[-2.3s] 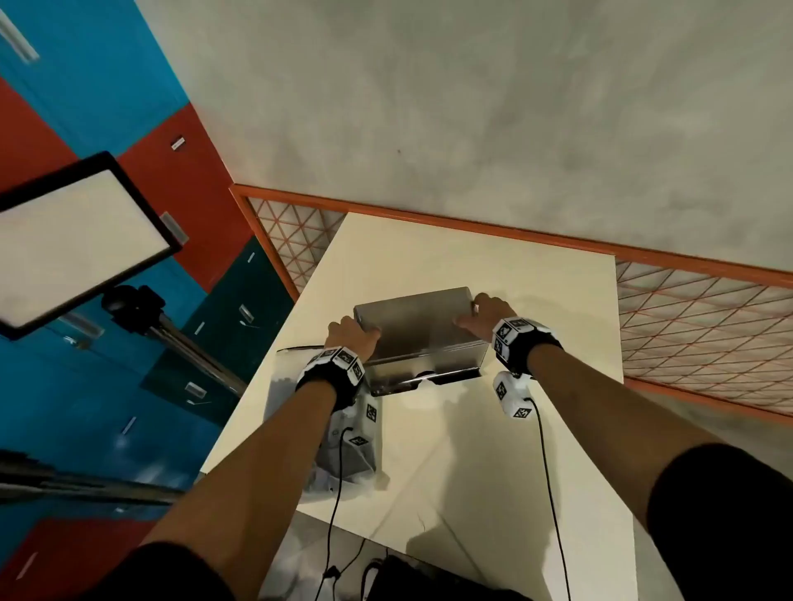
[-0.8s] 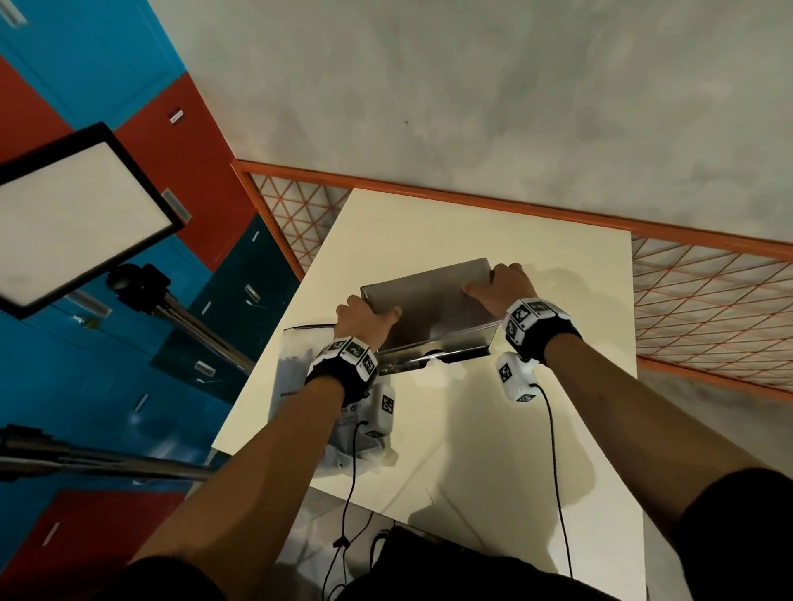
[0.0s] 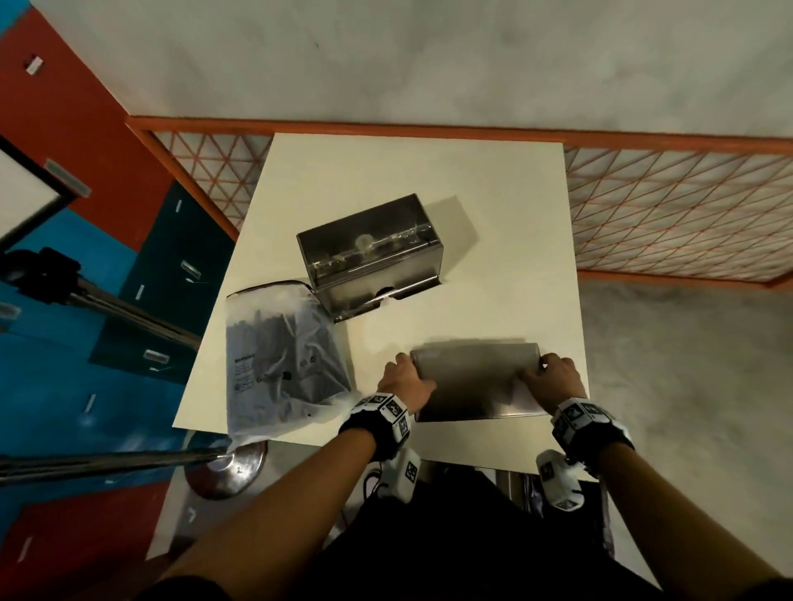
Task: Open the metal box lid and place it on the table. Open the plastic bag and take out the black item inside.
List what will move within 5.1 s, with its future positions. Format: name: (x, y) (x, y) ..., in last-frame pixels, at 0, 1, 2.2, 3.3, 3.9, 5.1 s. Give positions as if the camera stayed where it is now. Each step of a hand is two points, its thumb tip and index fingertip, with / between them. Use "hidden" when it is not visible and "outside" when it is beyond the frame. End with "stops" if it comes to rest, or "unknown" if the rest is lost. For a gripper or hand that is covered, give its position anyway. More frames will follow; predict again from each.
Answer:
flat metal box lid: (477, 379) (503, 421) (460, 425) stops
translucent plastic zip bag: (285, 359) (285, 359) (280, 352) (264, 364) (308, 327) (356, 353)
bundle of black straws: (285, 368) (285, 368) (266, 365) (244, 378) (286, 342) (342, 371)
left hand: (433, 383)/(409, 367) (459, 415)/(426, 389) (246, 375)/(231, 369) (279, 387)/(267, 370) (317, 358)/(279, 316) (341, 304)/(323, 290)
right hand: (518, 371)/(541, 368) (528, 408)/(562, 408) (345, 365)/(355, 361) (276, 379)/(282, 339) (326, 368)/(326, 337) (358, 329)/(354, 309)

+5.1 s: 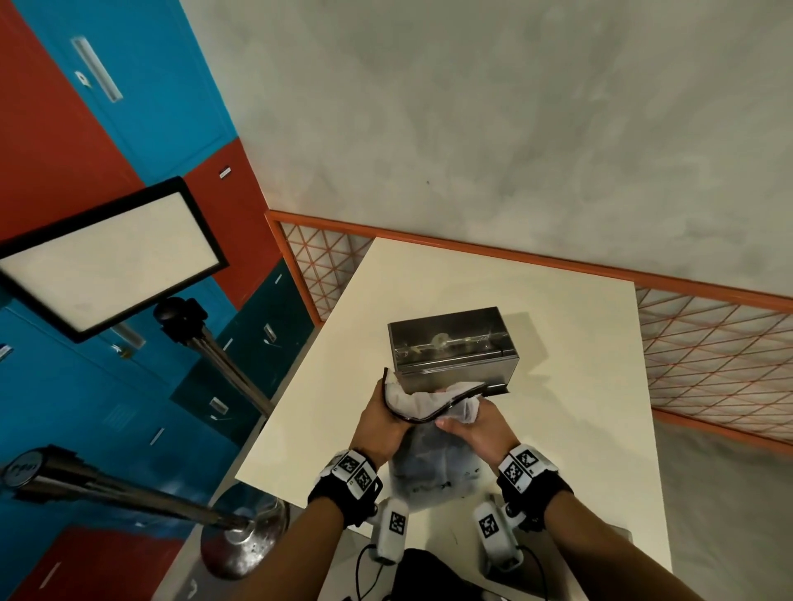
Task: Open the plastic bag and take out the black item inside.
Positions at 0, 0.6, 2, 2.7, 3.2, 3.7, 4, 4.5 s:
translucent plastic zip bag: (435, 444) (438, 416) (450, 421) (439, 414) (432, 415) (423, 411) (417, 420) (418, 419)
bundle of black straws: (435, 456) (437, 429) (458, 421) (439, 421) (432, 416) (425, 411) (414, 420) (418, 419)
left hand: (427, 394)/(411, 377) (403, 396)/(354, 361) (469, 366)/(458, 372) (432, 360)/(428, 360) (414, 359)/(410, 357) (375, 356)/(376, 359) (384, 361)/(387, 362) (356, 378)/(358, 352)
right hand: (438, 421)/(438, 401) (485, 365)/(475, 373) (485, 357)/(474, 369) (480, 350)/(478, 344) (443, 352)/(444, 358) (447, 350)/(448, 357) (391, 361)/(396, 363) (392, 361)/(399, 364)

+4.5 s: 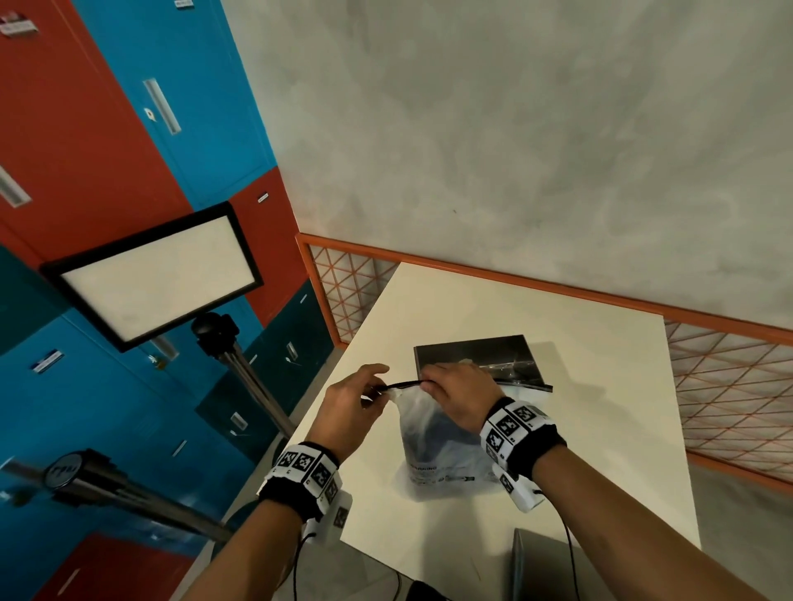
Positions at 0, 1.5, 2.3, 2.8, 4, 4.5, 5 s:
translucent plastic zip bag: (446, 444) (445, 449) (446, 432) (446, 430) (449, 464) (453, 455) (456, 448)
bundle of black straws: (446, 444) (443, 449) (446, 423) (449, 424) (448, 445) (456, 429) (452, 414)
left hand: (386, 398)/(389, 373) (397, 390)/(408, 387) (381, 388)/(390, 379) (388, 389)/(377, 362) (423, 419)/(430, 429) (417, 407)/(409, 437) (448, 450)/(461, 443)
right hand: (422, 383)/(428, 387) (412, 391)/(417, 390) (471, 389)/(468, 374) (507, 395)/(481, 360) (467, 410)/(469, 422) (498, 421)/(495, 424) (471, 412)/(472, 415)

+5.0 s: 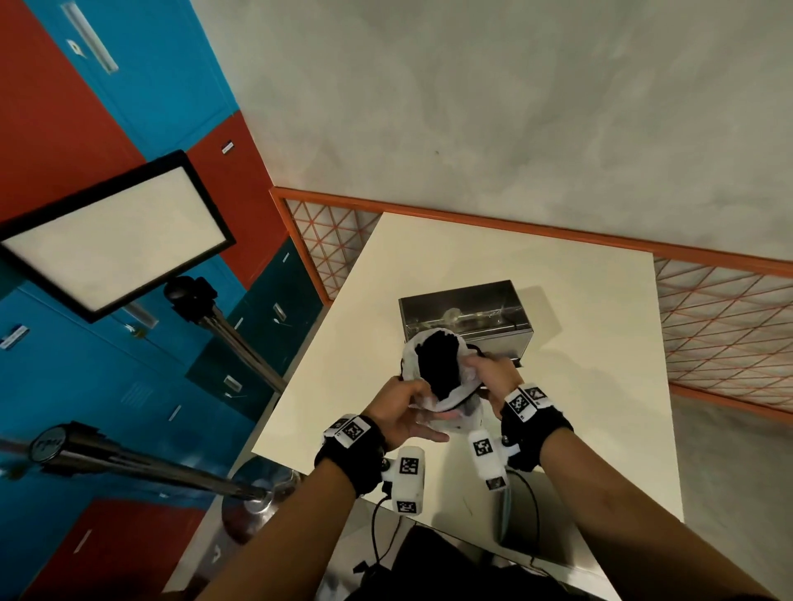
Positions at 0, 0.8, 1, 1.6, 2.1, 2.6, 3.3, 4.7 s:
translucent plastic zip bag: (444, 397) (447, 394) (446, 408) (460, 405) (422, 412) (418, 415) (431, 407) (448, 417)
bundle of black straws: (439, 364) (444, 365) (445, 374) (437, 387) (444, 403) (439, 402) (456, 390) (433, 371)
left hand: (435, 399)/(448, 392) (414, 400)/(414, 379) (414, 404)/(408, 390) (415, 360)/(420, 374) (411, 355)/(417, 388) (404, 378)/(408, 388) (444, 425)/(419, 372) (438, 423)/(430, 396)
right hand: (458, 361)/(459, 363) (493, 404)/(481, 376) (481, 389)/(474, 378) (462, 355)/(453, 360) (462, 354)/(454, 367) (466, 365)/(461, 379) (478, 379)/(470, 386) (447, 408)/(445, 367)

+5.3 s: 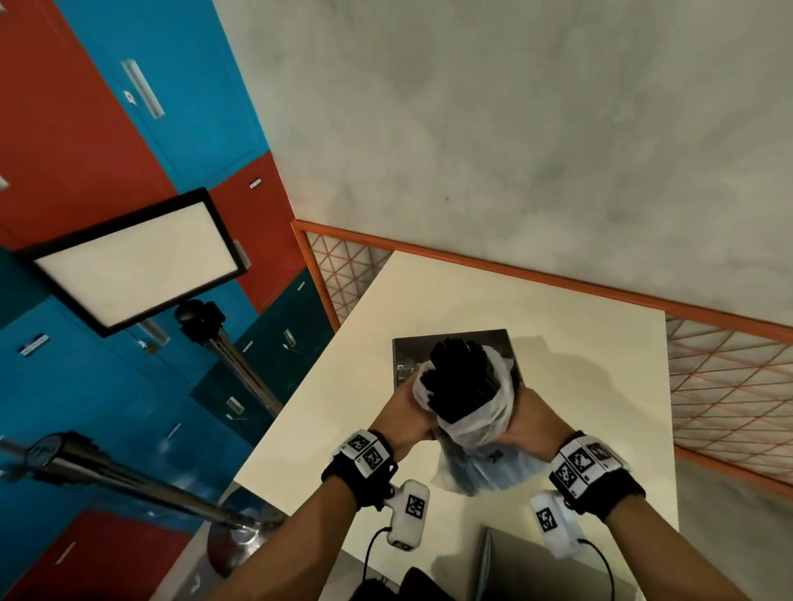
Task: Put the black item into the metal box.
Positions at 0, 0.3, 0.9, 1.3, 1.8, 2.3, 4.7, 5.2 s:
translucent plastic zip bag: (478, 434) (496, 380) (479, 355) (493, 351) (487, 356) (482, 354) (461, 337) (459, 335)
bundle of black straws: (460, 380) (468, 330) (436, 353) (444, 357) (447, 359) (446, 366) (456, 350) (456, 346)
left hand: (452, 417)/(451, 378) (467, 384)/(447, 357) (424, 347)/(425, 338) (426, 328)/(438, 333) (426, 338)/(438, 344) (425, 338)/(436, 348) (419, 350)/(428, 349) (420, 349)/(422, 349)
right hand: (459, 428)/(471, 380) (480, 363)/(500, 350) (466, 349)/(471, 327) (449, 370)/(457, 327) (451, 357)/(459, 346) (466, 374)/(458, 344) (476, 300)/(483, 289) (478, 299)/(477, 286)

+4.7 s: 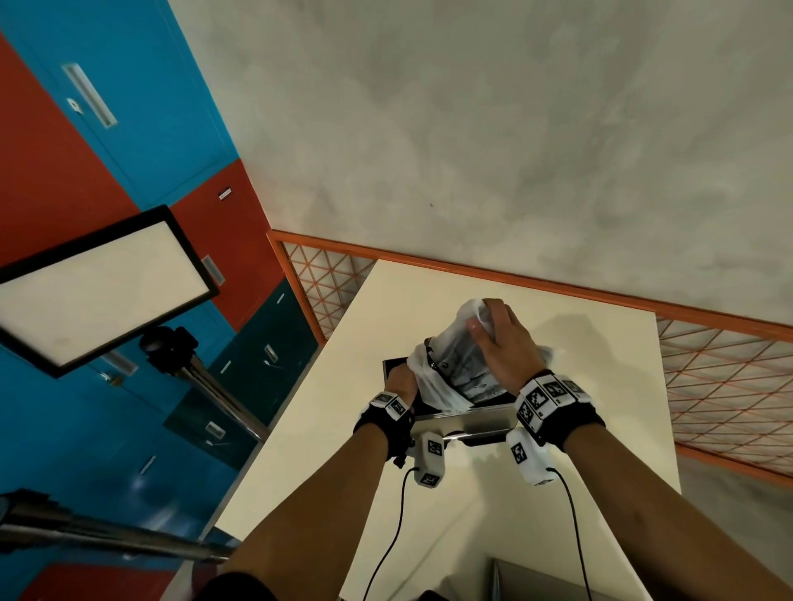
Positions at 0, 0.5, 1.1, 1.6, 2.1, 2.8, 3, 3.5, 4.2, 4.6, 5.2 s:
translucent plastic zip bag: (458, 362) (456, 359) (460, 367) (462, 365) (459, 359) (465, 361) (461, 349) (485, 350) (473, 339) (465, 360) (474, 353)
bundle of black straws: (452, 372) (452, 368) (458, 377) (458, 379) (458, 370) (455, 382) (447, 387) (445, 389) (441, 387) stops
left hand: (411, 371)/(420, 369) (412, 369)/(414, 368) (417, 365)/(425, 374) (431, 389)/(434, 379) (434, 389)/(435, 362) (446, 412)/(433, 373) (447, 413)/(423, 370) (447, 413)/(420, 366) (450, 409)/(416, 366) stops
right hand: (472, 321)/(479, 308) (475, 320)/(472, 305) (477, 332)/(470, 317) (474, 350)/(490, 331) (477, 324)/(481, 344) (478, 346)/(487, 360) (470, 326)/(479, 339) (486, 359)/(507, 359) (485, 332)/(496, 345) (471, 383)/(478, 362) (470, 378)/(483, 356)

